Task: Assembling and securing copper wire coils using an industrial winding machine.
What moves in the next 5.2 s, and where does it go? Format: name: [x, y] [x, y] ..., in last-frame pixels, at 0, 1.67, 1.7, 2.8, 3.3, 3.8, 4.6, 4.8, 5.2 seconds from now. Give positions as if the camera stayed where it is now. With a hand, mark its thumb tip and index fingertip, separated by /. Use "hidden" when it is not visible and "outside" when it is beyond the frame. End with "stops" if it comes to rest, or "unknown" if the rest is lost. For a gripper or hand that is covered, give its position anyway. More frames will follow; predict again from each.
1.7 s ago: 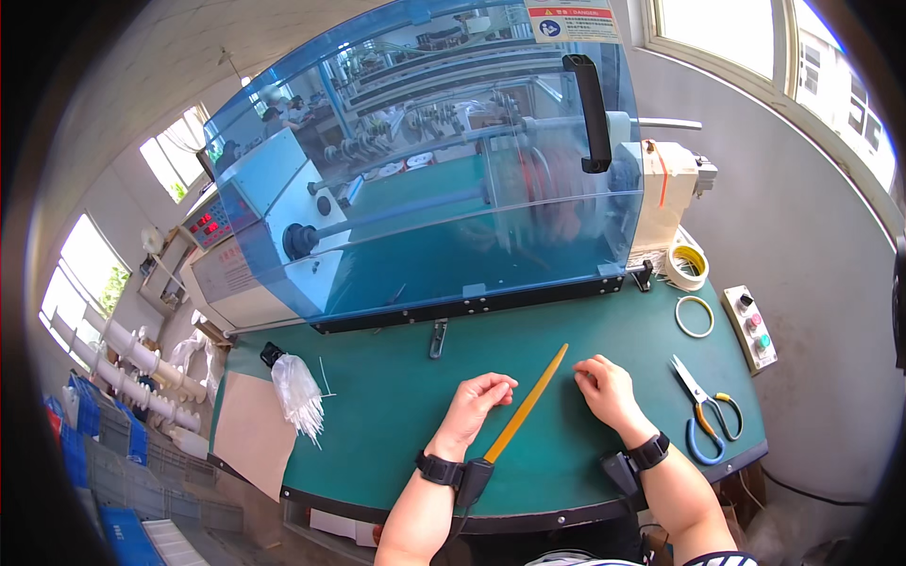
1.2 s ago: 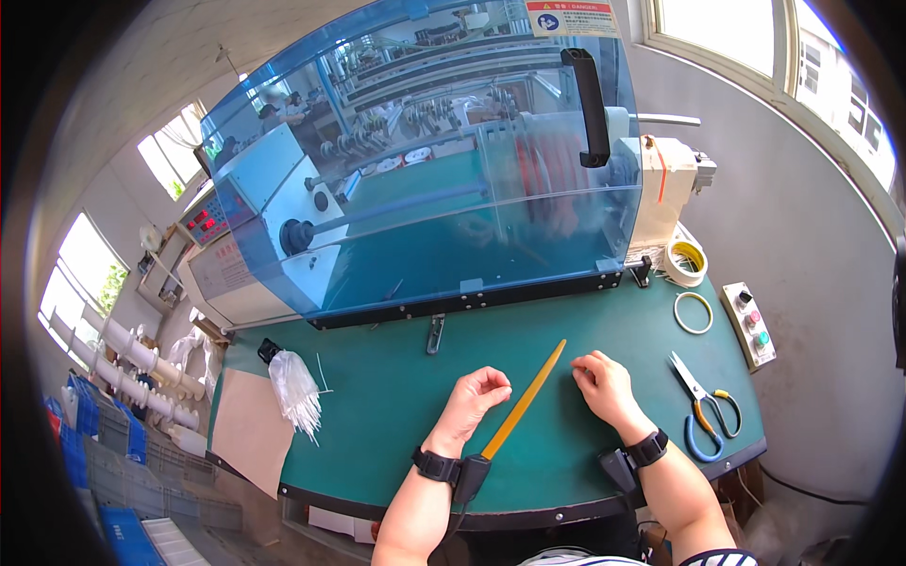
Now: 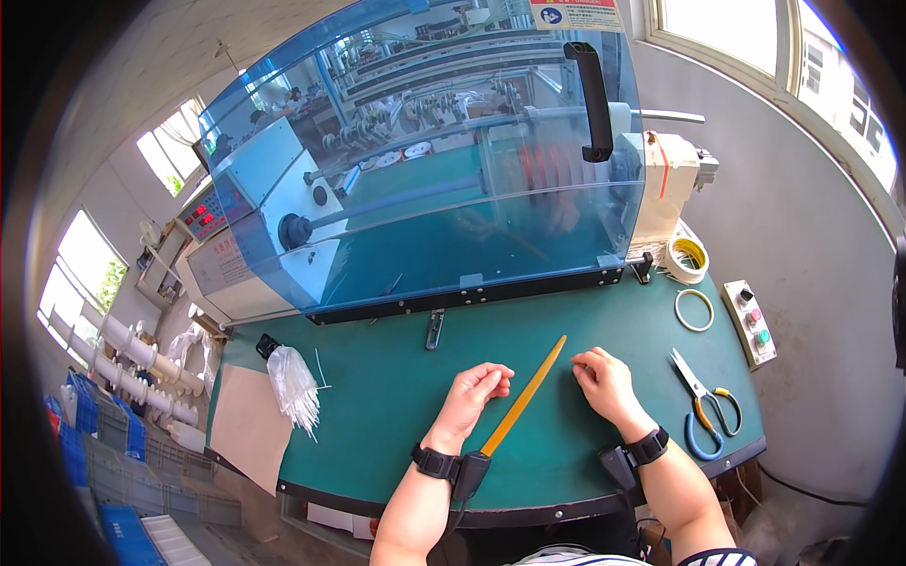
yellow tapered plastic stick: [524, 396] [524, 396] [524, 396] [500, 396] [494, 387] [509, 380] [497, 397] [496, 389] [493, 384]
left hand: [500, 373]/[510, 374] [433, 356]/[421, 337] [427, 356]/[415, 337] [502, 401]/[500, 383] [506, 406]/[512, 380] [511, 404]/[516, 391] [509, 404]/[509, 382] [501, 402]/[504, 379] [495, 398]/[502, 384]
right hand: [577, 368]/[575, 363] [577, 363]/[575, 358] [577, 363]/[575, 358] [591, 358]/[588, 354] stops

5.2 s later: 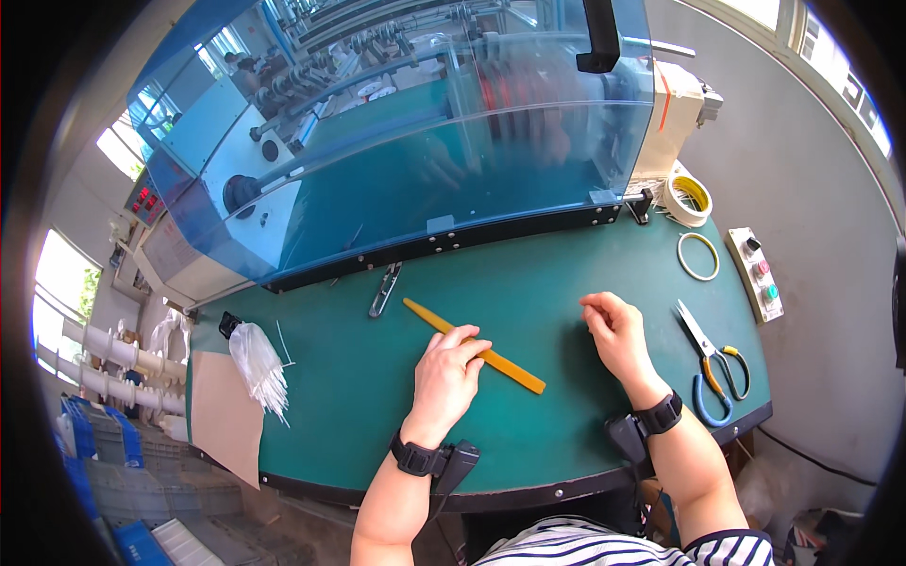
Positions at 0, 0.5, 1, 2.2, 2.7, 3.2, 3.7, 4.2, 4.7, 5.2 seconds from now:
yellow tapered plastic stick: [474, 347] [495, 350] [488, 344] [484, 346] [482, 346] [484, 347] [497, 338] stops
left hand: [477, 361]/[485, 344] [483, 360]/[482, 343] [487, 357]/[485, 337] [486, 356]/[485, 337] [483, 355]/[484, 334] [485, 355]/[485, 334] [495, 353]/[490, 331] stops

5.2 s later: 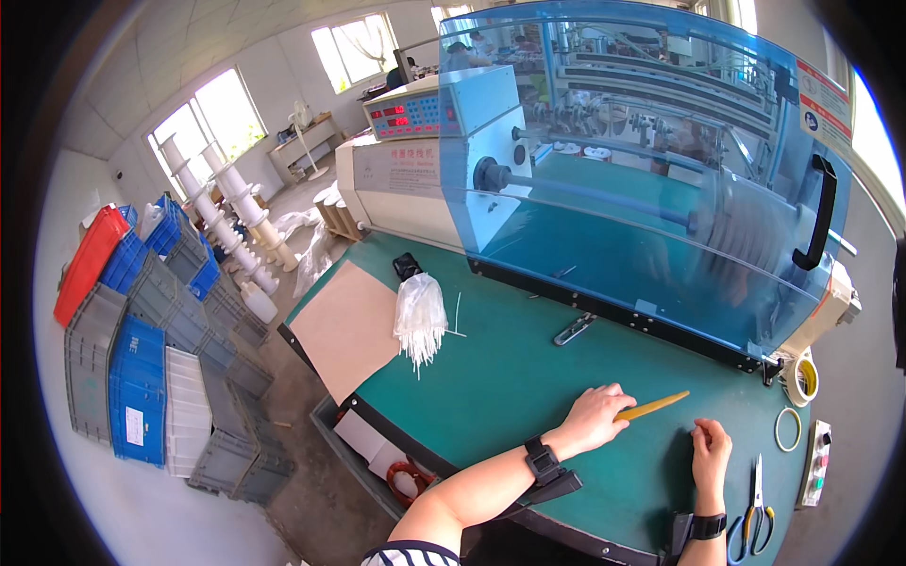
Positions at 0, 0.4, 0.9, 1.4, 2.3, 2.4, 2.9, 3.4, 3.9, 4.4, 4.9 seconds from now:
yellow tapered plastic stick: [627, 415] [628, 413] [628, 413] hidden hidden hidden [628, 415] [616, 405] [567, 380] [568, 385] [569, 389]
right hand: [699, 429]/[698, 425] [699, 429]/[697, 425] [698, 430]/[697, 426] [699, 429]/[696, 426] [699, 431]/[696, 425] [699, 430]/[696, 425] [698, 431]/[696, 427] [687, 426]/[689, 421] [731, 498]/[761, 474] [728, 460]/[751, 432] [729, 454]/[752, 427]

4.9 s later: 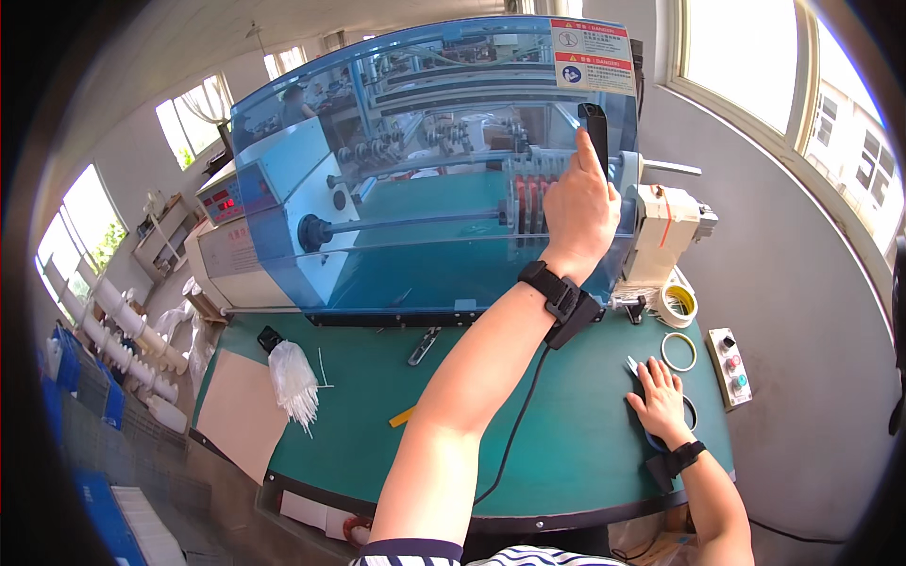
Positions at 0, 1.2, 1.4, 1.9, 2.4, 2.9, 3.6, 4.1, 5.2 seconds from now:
blue transparent machine cover with black handle: [439, 170] [232, 195] stops
scissors with blue and yellow handles: [660, 400] [657, 402] [648, 320] [564, 159] [643, 341] [659, 393] [658, 388] stops
left hand: [607, 190]/[574, 132] [440, 164]/[442, 157] [502, 147]/[502, 149] [545, 144]/[544, 153] [467, 215]/[462, 217] [510, 217]/[507, 205] [457, 231]/[461, 223] [467, 249]/[467, 248] [467, 237]/[464, 237]
right hand: [629, 397]/[642, 365] [671, 423]/[667, 393] [642, 336]/[661, 319] [574, 150]/[575, 142] [639, 349]/[652, 338] [659, 411]/[666, 391] [592, 279]/[597, 271] [616, 269]/[615, 271] [646, 264]/[646, 263]

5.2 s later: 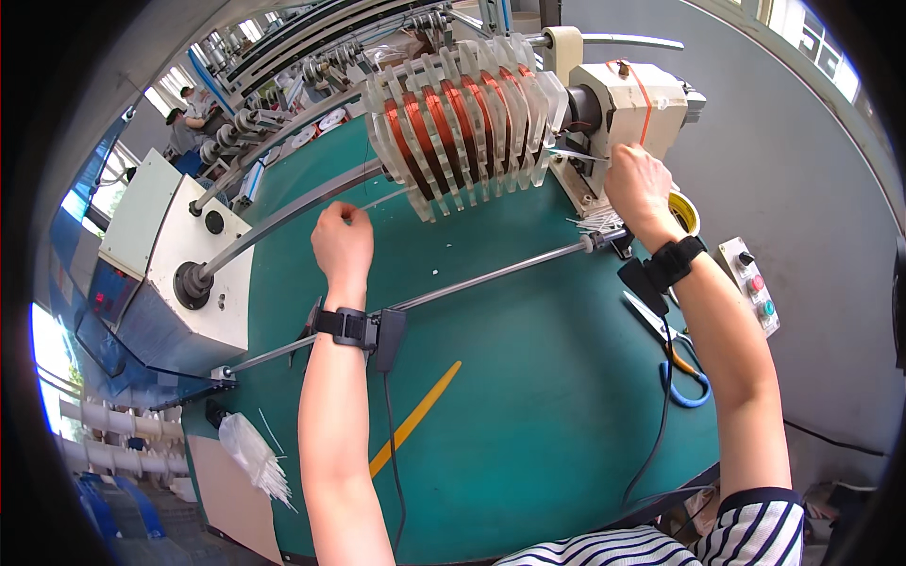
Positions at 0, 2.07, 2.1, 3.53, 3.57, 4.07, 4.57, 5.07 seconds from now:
white-sleeved wire lead: [578, 154] [577, 154] [577, 154] [586, 166] [586, 166] [562, 161] [550, 135] [544, 134]
left hand: [357, 209]/[355, 210] [401, 209]/[395, 195] [396, 211]/[394, 198] [401, 194]/[401, 193] [398, 194]/[397, 194] [398, 195]/[398, 194] [390, 193]/[388, 193] [387, 191]/[386, 191]
right hand: [619, 171]/[618, 168] [637, 169]/[636, 168] [636, 169]/[635, 168] [666, 244]/[662, 235] [666, 254]/[663, 241] [543, 144]/[548, 165] [562, 147]/[561, 144] [560, 149]/[560, 145]

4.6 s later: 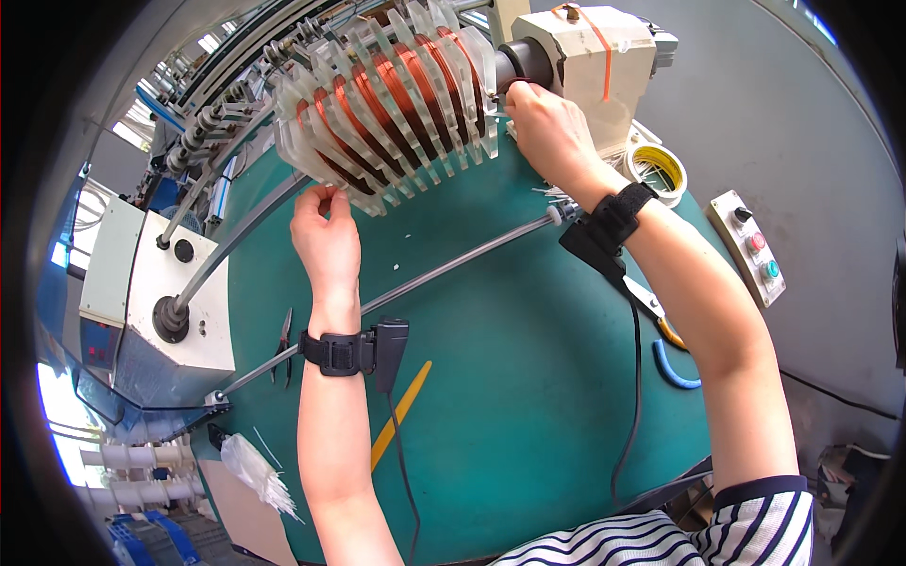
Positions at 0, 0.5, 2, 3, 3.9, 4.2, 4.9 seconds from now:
yellow tapered plastic stick: [398, 415] [398, 415] [492, 73] [505, 135] [511, 135] [518, 137] [607, 120]
white-sleeved wire lead: [340, 188] [335, 188] [335, 221] [317, 201] [336, 179] [353, 170] [337, 166]
white-sleeved wire lead: [503, 98] [495, 98] hidden [497, 105] [497, 105] [497, 105] [518, 131]
left hand: [336, 191]/[335, 191] [332, 190]/[333, 189] [319, 238]/[325, 233] [314, 218]/[320, 208] [381, 201]/[385, 200] [391, 188]/[391, 187] [503, 132]/[494, 109]
right hand: [516, 110]/[515, 106] [514, 112]/[513, 107] [465, 108]/[451, 133] [535, 139]/[519, 127] [544, 146]/[524, 128] [544, 148]/[524, 130] [569, 144]/[541, 131]

